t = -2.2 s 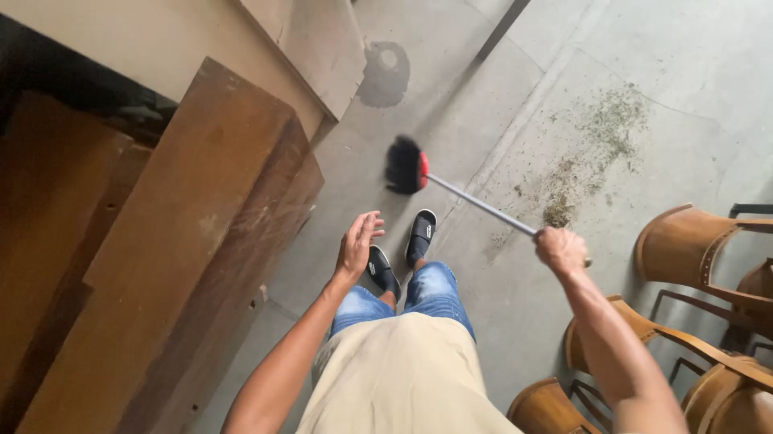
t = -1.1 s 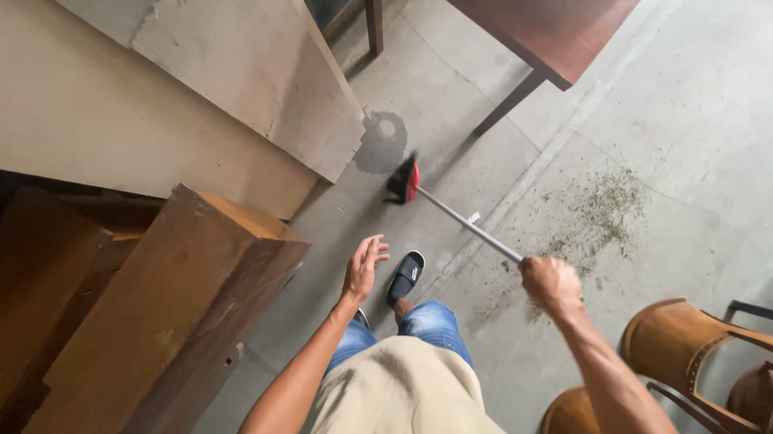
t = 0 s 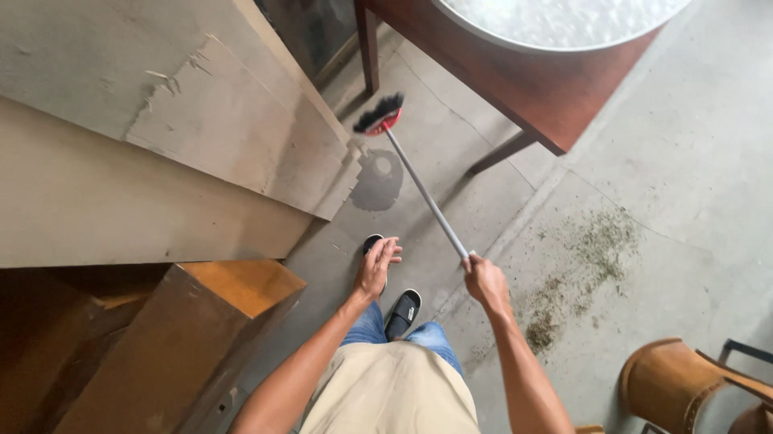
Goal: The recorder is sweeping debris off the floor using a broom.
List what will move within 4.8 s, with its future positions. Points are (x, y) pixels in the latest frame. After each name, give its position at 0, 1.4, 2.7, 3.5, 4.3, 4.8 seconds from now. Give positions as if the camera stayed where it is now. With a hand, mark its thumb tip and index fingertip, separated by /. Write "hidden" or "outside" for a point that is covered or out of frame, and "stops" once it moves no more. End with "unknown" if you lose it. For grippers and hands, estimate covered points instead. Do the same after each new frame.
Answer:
broom with red head, black bristles and grey handle: (420, 187) (408, 139) (535, 263) (573, 302) (530, 297) (479, 204)
small white scrap: (471, 257) (471, 257) (471, 257) (496, 260) (549, 273) (549, 273)
left hand: (390, 243)/(397, 241) (367, 162)/(375, 166) (417, 229)/(424, 232) (438, 277)/(442, 276) (415, 255)/(422, 257) (415, 190)/(423, 195)
right hand: (465, 258)/(466, 259) (440, 196)/(441, 203) (568, 335)/(567, 339) (618, 371)/(616, 383) (582, 358)/(586, 374) (526, 289)/(529, 287)

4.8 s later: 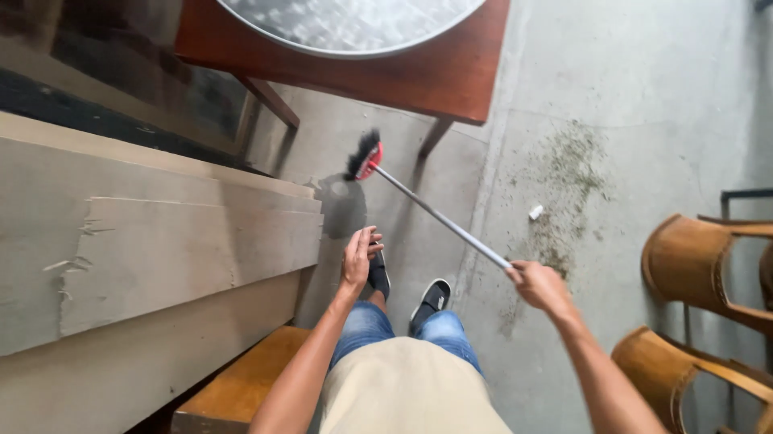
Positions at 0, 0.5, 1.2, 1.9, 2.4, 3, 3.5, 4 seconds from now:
broom with red head, black bristles and grey handle: (431, 209) (358, 137) (419, 212) (533, 208) (521, 280) (573, 263) (516, 303) (510, 378)
left hand: (363, 231)/(375, 228) (315, 221)/(329, 219) (359, 189)/(370, 192) (406, 229)/(411, 232) (464, 245)/(465, 244) (498, 264)/(497, 264) (545, 295)/(537, 297) (539, 334)/(524, 331)
right hand: (508, 270)/(511, 264) (387, 185)/(391, 186) (468, 279)/(472, 286) (570, 265)/(568, 270) (586, 315)/(586, 317) (586, 349)/(591, 347) (488, 389)/(492, 390) (415, 418)/(418, 423)

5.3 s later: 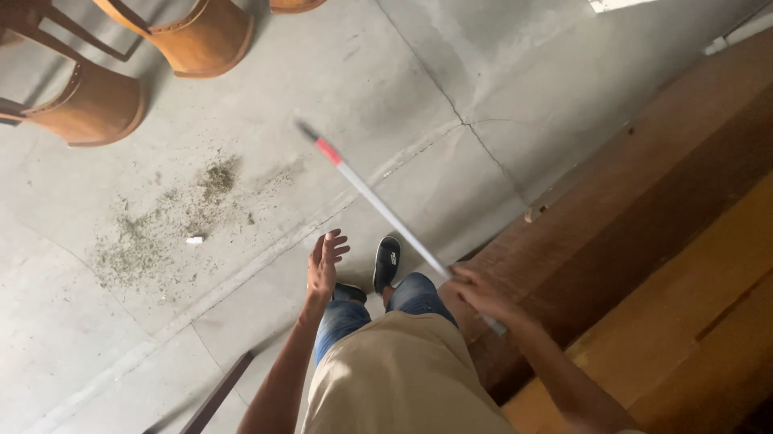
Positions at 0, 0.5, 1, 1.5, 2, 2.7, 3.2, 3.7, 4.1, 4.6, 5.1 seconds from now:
broom with red head, black bristles and grey handle: (389, 217) (448, 158) (383, 181) (377, 101) (322, 83) (325, 20) outside (259, 11) outside (245, 10) (171, 79)
left hand: (327, 236)/(338, 231) (336, 236)/(345, 232) (323, 222)/(334, 216) (283, 175)/(299, 175) (258, 98)/(276, 105) (289, 25)/(303, 38) outside/(289, 1) (247, 41)/(261, 47) (203, 55)/(222, 61) (168, 80)/(192, 84) (150, 106)/(174, 105)
right hand: (449, 284)/(443, 277) (444, 209)/(448, 212) (441, 237)/(442, 243) (392, 145)/(394, 152) (391, 139)/(387, 136) (375, 55)/(377, 58) outside (327, 19)/(325, 26) (289, 21)/(296, 21) (299, 24)/(301, 28) (227, 85)/(236, 90)

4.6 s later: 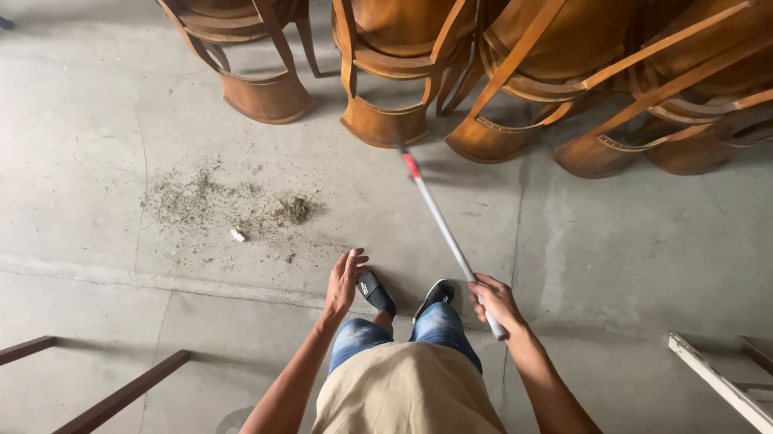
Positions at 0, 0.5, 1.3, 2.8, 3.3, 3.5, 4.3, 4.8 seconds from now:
broom with red head, black bristles and grey handle: (443, 229) (349, 214) (324, 196) (274, 165) (288, 194) (316, 212) (284, 224) (219, 261)
left hand: (352, 253)/(362, 250) (324, 263)/(338, 258) (274, 283)/(286, 272) (241, 244)/(256, 235) (170, 269)/(192, 260) (159, 269)/(182, 259) (161, 275)/(185, 267) (166, 283)/(188, 274)
right hand: (472, 285)/(469, 277) (382, 256)/(384, 262) (373, 247)/(373, 228) (300, 206)/(302, 209) (325, 250)/(330, 236) (326, 261)/(331, 259) (314, 288)/(323, 271) (253, 293)/(252, 296)

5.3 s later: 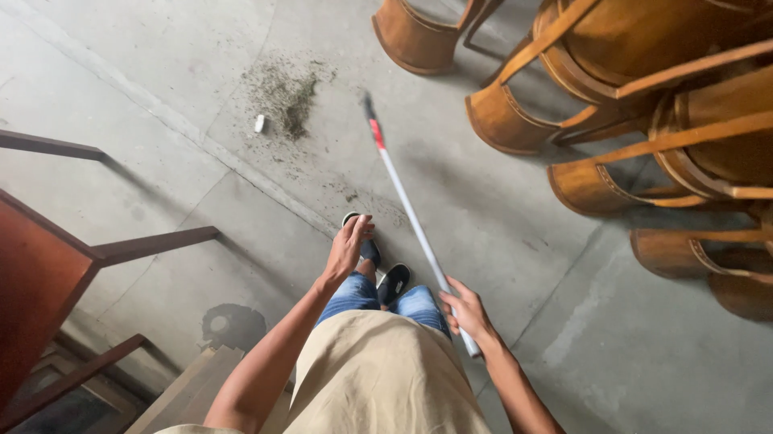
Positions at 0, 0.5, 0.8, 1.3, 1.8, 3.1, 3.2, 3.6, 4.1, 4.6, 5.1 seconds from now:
broom with red head, black bristles and grey handle: (409, 212) (465, 305) (366, 256) (425, 281) (282, 246) (244, 220) (292, 210) (420, 168) (327, 113) (347, 88) (293, 40)
pile of green-brown leaf debris and dust: (285, 99) (285, 99) (285, 99) (285, 99) (285, 99) (180, 108) (275, 96) stops
left hand: (363, 219)/(371, 218) (376, 270)/(386, 268) (343, 281)/(353, 274) (317, 274)/(332, 269) (210, 264)/(233, 258) (162, 252)/(189, 246) (173, 240)/(199, 236) (225, 180)/(247, 180) (256, 126)/(277, 130) (229, 130)/(250, 131) (155, 53)/(183, 59)
right hand: (442, 295)/(445, 276) (445, 353)/(450, 347) (382, 310)/(382, 311) (418, 359)/(429, 338) (284, 290)/(281, 295) (274, 288)/(280, 272) (309, 289)/(325, 268) (386, 206)/(386, 213) (350, 178)/(348, 177) (333, 133)/(338, 138) (300, 113)/(313, 100)

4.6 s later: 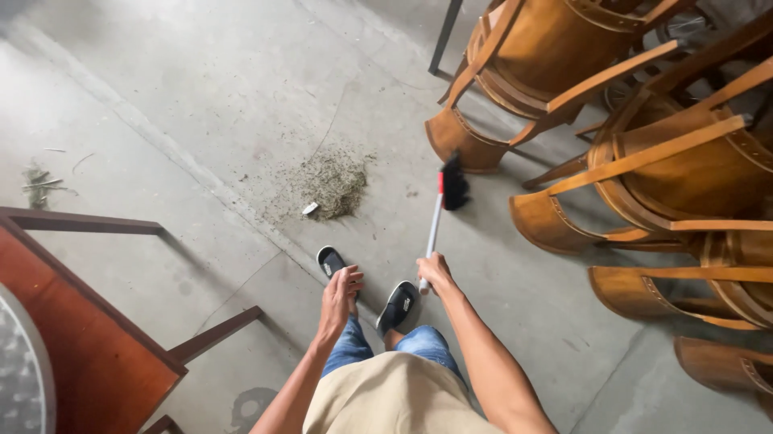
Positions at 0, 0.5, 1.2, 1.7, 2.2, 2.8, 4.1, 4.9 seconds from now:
broom with red head, black bristles and grey handle: (436, 219) (393, 178) (374, 197) (273, 144) (365, 207) (254, 152) (409, 48) outside
pile of green-brown leaf debris and dust: (331, 186) (331, 186) (331, 186) (248, 142) (231, 139) (174, 94) (236, 113) (236, 113)
small white scrap: (310, 209) (310, 209) (310, 209) (310, 209) (310, 209) (155, 151) (200, 171) (200, 171)
left hand: (344, 272)/(356, 266) (291, 205)/(307, 203) (258, 189)/(277, 190) (232, 193)/(253, 194) (234, 182)/(253, 183) (218, 185)/(239, 186) (294, 56)/(310, 66) (276, 31)/(293, 44)
right hand: (420, 260)/(423, 263) (396, 246)/(405, 231) (373, 257)/(382, 245) (296, 178)/(298, 179) (363, 245)/(365, 247) (286, 192)/(286, 188) (408, 92)/(410, 93) (406, 27)/(413, 25)

